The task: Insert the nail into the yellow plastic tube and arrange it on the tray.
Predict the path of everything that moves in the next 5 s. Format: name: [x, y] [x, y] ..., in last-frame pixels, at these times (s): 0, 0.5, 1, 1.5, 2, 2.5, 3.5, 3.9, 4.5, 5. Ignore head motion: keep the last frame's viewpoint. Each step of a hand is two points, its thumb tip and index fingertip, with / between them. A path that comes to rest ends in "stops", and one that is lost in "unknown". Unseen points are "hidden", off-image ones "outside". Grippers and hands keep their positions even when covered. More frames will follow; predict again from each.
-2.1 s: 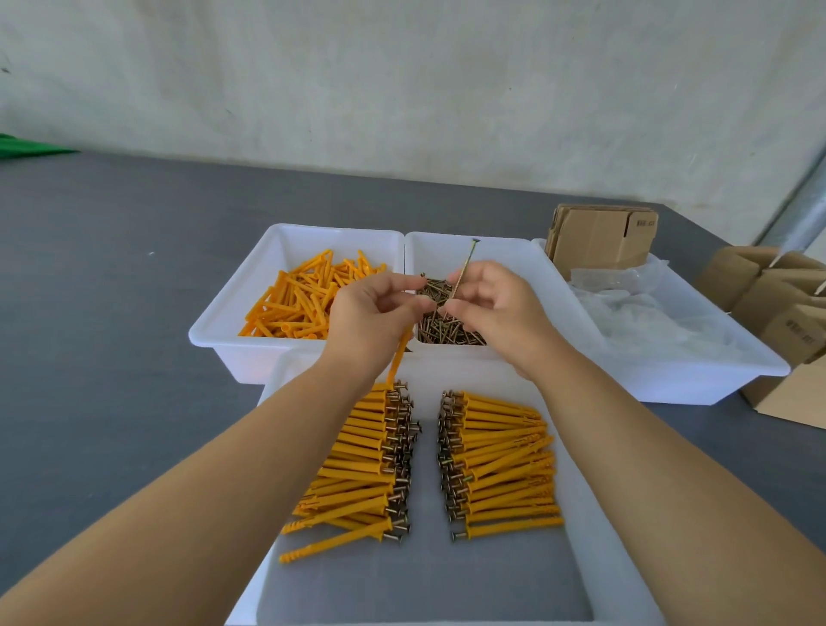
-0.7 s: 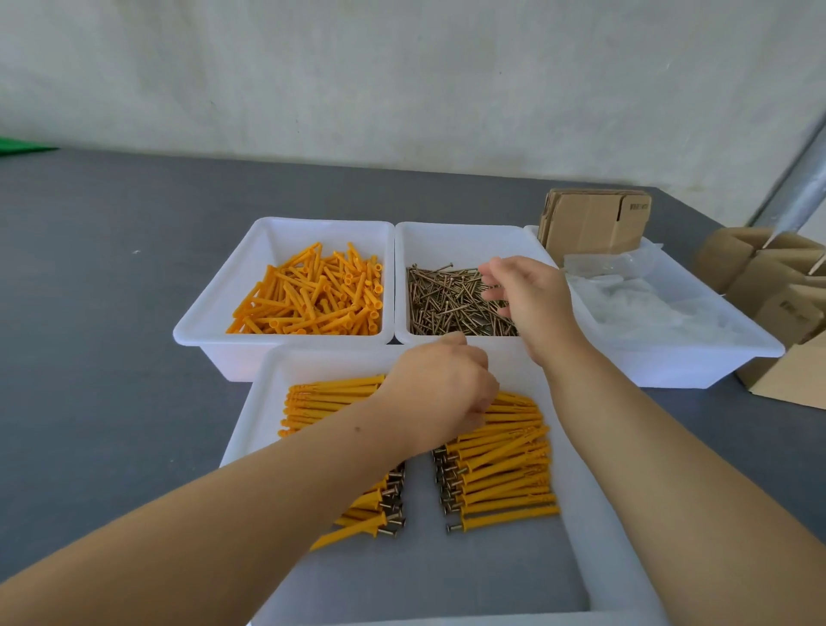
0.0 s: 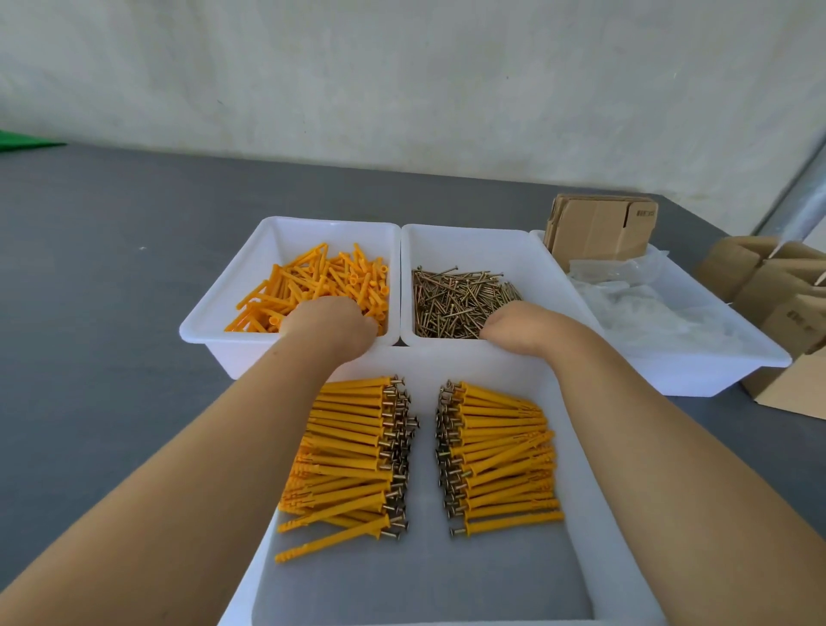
yellow plastic tube: hidden [359, 243] [399, 290] [422, 316] [411, 348] [399, 381] [474, 400] [505, 407] stops
metal nail: hidden hidden [498, 305] [454, 275] [473, 270] [471, 286] hidden hidden hidden hidden
left hand: [362, 315]/[346, 342] [352, 250]/[358, 217] [387, 268]/[377, 260] [422, 320]/[412, 298] [430, 305]/[442, 328] [439, 314]/[452, 337] [493, 394]/[488, 379] [456, 321]/[452, 310] [363, 312]/[347, 332] [364, 290]/[367, 279]
right hand: [488, 331]/[496, 353] [491, 323]/[476, 323] [503, 262]/[494, 255] [448, 283]/[442, 272] [473, 260]/[465, 250] [499, 250]/[492, 246] [507, 258]/[489, 265] [477, 322]/[479, 336] [481, 331]/[490, 351] [479, 321]/[467, 321]

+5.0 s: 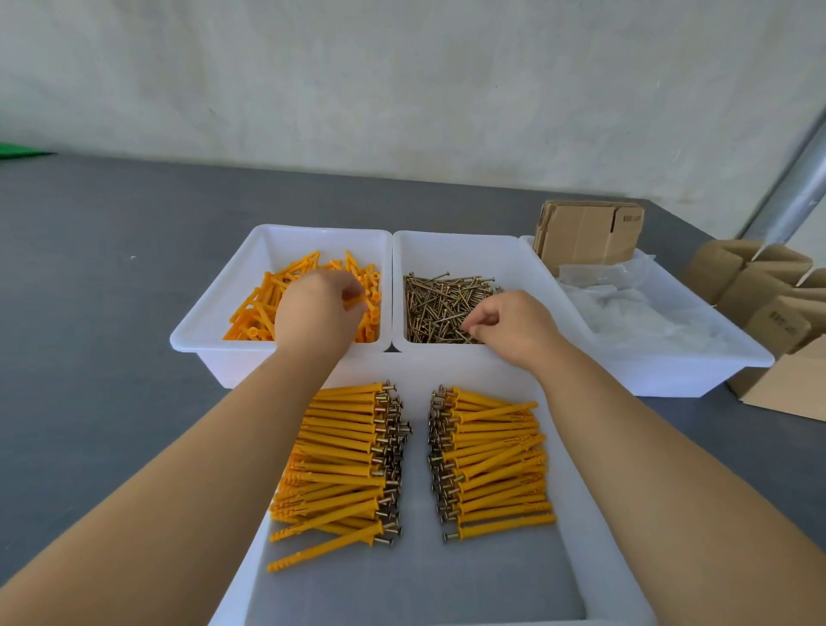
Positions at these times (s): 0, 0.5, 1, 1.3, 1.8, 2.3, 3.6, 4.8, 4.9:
yellow plastic tube: [354, 299] [382, 289] [394, 376] [387, 380] [483, 374] [496, 402] stops
metal nail: hidden [502, 277] [462, 295] [449, 301] [457, 341] hidden hidden hidden hidden
left hand: [356, 297]/[359, 286] [399, 271]/[409, 257] [426, 331]/[432, 325] [428, 324]/[433, 318] [463, 356]/[467, 342] [485, 387]/[476, 373] [354, 318]/[368, 307] [431, 314]/[429, 315] [434, 316]/[433, 319]
right hand: [471, 326]/[458, 326] [519, 250]/[502, 248] [499, 255]/[480, 255] [466, 268]/[451, 269] [519, 248]/[493, 259] [483, 287]/[480, 307] [479, 308]/[471, 300] [467, 267]/[465, 270] [471, 261]/[462, 267]

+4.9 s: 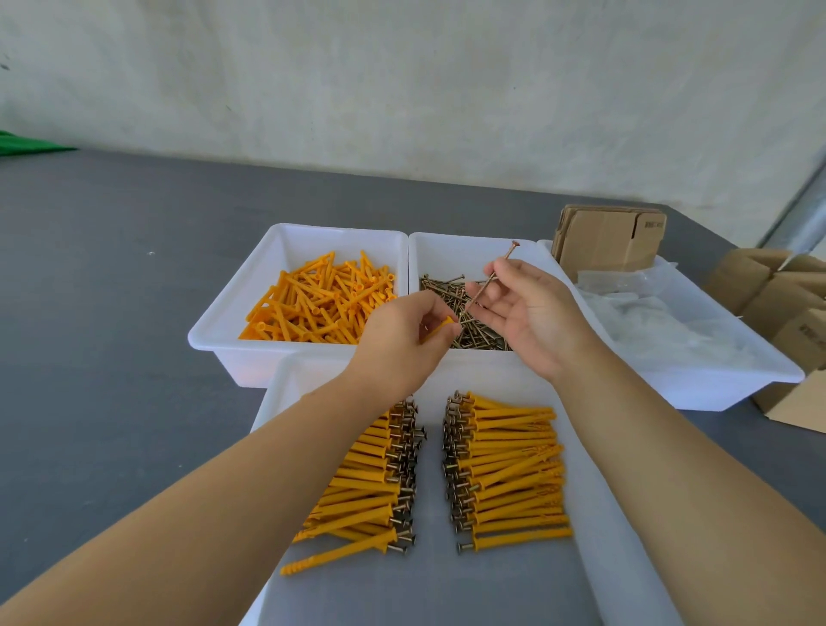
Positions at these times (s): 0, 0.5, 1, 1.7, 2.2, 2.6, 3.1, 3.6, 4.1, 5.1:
yellow plastic tube: [434, 332] [434, 333] [510, 371] [510, 405] [510, 405] [510, 405] hidden hidden hidden hidden
metal nail: [488, 281] [480, 295] [465, 348] hidden hidden hidden hidden hidden hidden hidden
yellow plastic tube: hidden hidden hidden hidden hidden [380, 324] [411, 306] [414, 374] [416, 371] [487, 378]
metal nail: hidden hidden hidden hidden hidden hidden [464, 286] [477, 299] [471, 294] [454, 321]
left hand: [452, 322]/[451, 324] [457, 317]/[459, 324] [478, 362]/[476, 350] [442, 313]/[441, 308] [385, 325]/[376, 347] [378, 327]/[388, 317] [398, 261]/[404, 251] [451, 325]/[446, 299] [445, 324]/[442, 296] [458, 330]/[463, 307]
right hand: [491, 266]/[482, 272] [502, 253]/[448, 300] [521, 261]/[497, 270] [498, 321]/[492, 326] [488, 343]/[498, 362] [458, 328]/[475, 351] [473, 291]/[468, 279] [506, 265]/[501, 257] [498, 270]/[494, 262] [511, 261]/[489, 269]

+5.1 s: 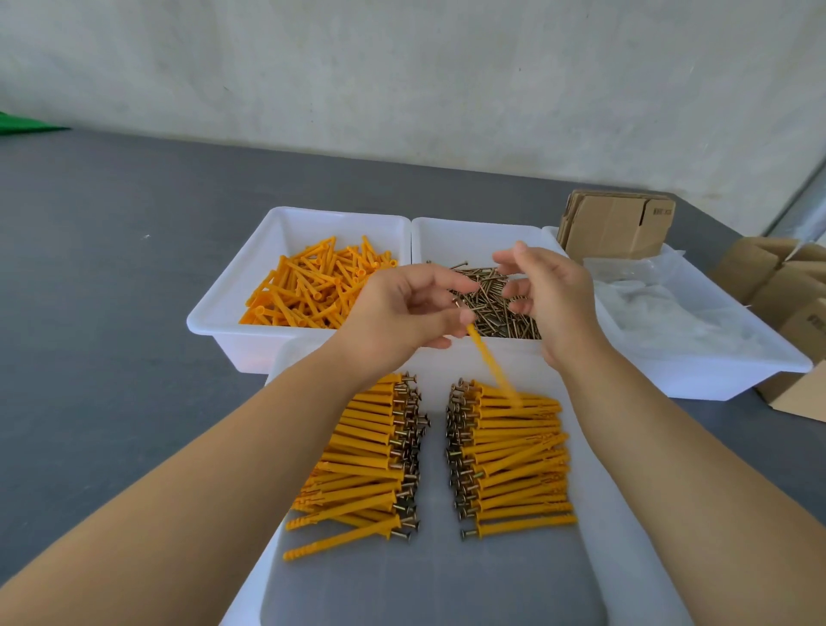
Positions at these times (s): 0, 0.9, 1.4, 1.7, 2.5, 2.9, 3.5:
yellow plastic tube: [493, 365] [509, 384] stops
yellow plastic tube: hidden hidden hidden hidden [368, 276] [393, 304] hidden
metal nail: hidden hidden hidden hidden [508, 280] [500, 285] [491, 262]
left hand: [465, 316]/[470, 293] [482, 357]/[484, 362] [416, 277]/[412, 277] [388, 307]/[366, 339] [382, 261]/[381, 268] [404, 250]/[423, 284] [464, 314]/[469, 316]
right hand: [519, 246]/[496, 254] [539, 245]/[519, 252] [486, 320]/[481, 327] [482, 329]/[483, 342] [510, 269]/[496, 283] [504, 268]/[507, 238] [505, 235]/[513, 213]

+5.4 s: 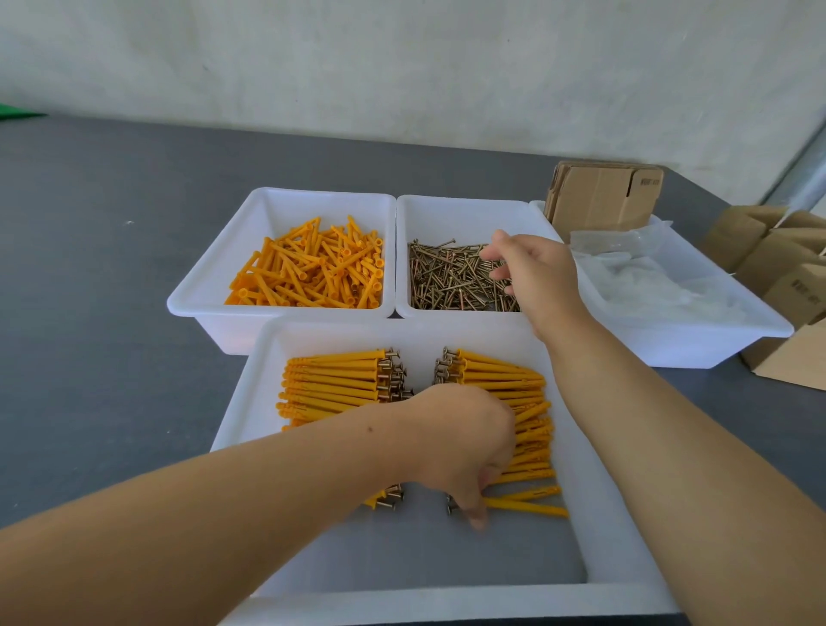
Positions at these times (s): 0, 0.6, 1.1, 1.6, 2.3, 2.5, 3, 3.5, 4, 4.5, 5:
yellow plastic tube: hidden hidden hidden hidden hidden hidden [365, 233] [427, 271] [426, 255] [408, 329] [465, 365]
metal nail: hidden hidden hidden hidden hidden hidden [459, 291] [458, 244] [469, 253] [474, 251] [465, 296]
left hand: [489, 502]/[486, 471] [498, 492]/[494, 465] [506, 496]/[477, 479] [381, 273]/[361, 284] [370, 276]/[366, 280] [366, 265]/[363, 263] [362, 223]/[357, 195] [427, 294]/[406, 277] [422, 252]/[437, 259] [441, 283]/[452, 299] [469, 314]/[470, 309]
right hand: [500, 232]/[479, 255] [495, 237]/[477, 259] [494, 239]/[477, 259] [462, 301]/[477, 308] [460, 300]/[466, 317] [449, 292]/[455, 306] [451, 268]/[458, 294] [449, 235]/[450, 263] [496, 195]/[469, 234] [508, 189]/[481, 231] [515, 200]/[463, 224]

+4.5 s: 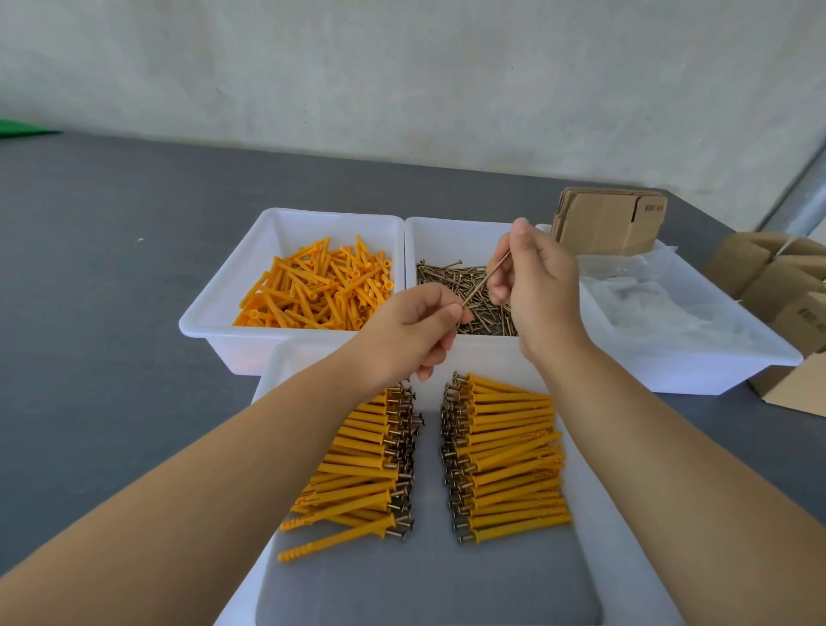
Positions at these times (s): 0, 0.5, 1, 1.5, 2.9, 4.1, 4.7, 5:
yellow plastic tube: [419, 355] [478, 393] [536, 510] [528, 556] stops
metal nail: [487, 279] [478, 324] [471, 441] [465, 558] stops
yellow plastic tube: hidden hidden hidden hidden [375, 266] hidden [441, 361] [447, 360]
metal nail: hidden hidden hidden hidden hidden [472, 260] [473, 282] [467, 306]
left hand: [452, 309]/[463, 324] [481, 340]/[482, 336] [499, 499]/[501, 482] [508, 399]/[478, 398] [371, 262]/[371, 241] [450, 310]/[444, 301] [466, 318]/[455, 290] [470, 323]/[461, 290]
right hand: [519, 219]/[493, 259] [526, 228]/[474, 250] [519, 247]/[486, 263] [493, 291]/[499, 306] [482, 318]/[479, 319] [470, 263]/[453, 277] [468, 264]/[494, 300] [454, 271]/[472, 310]

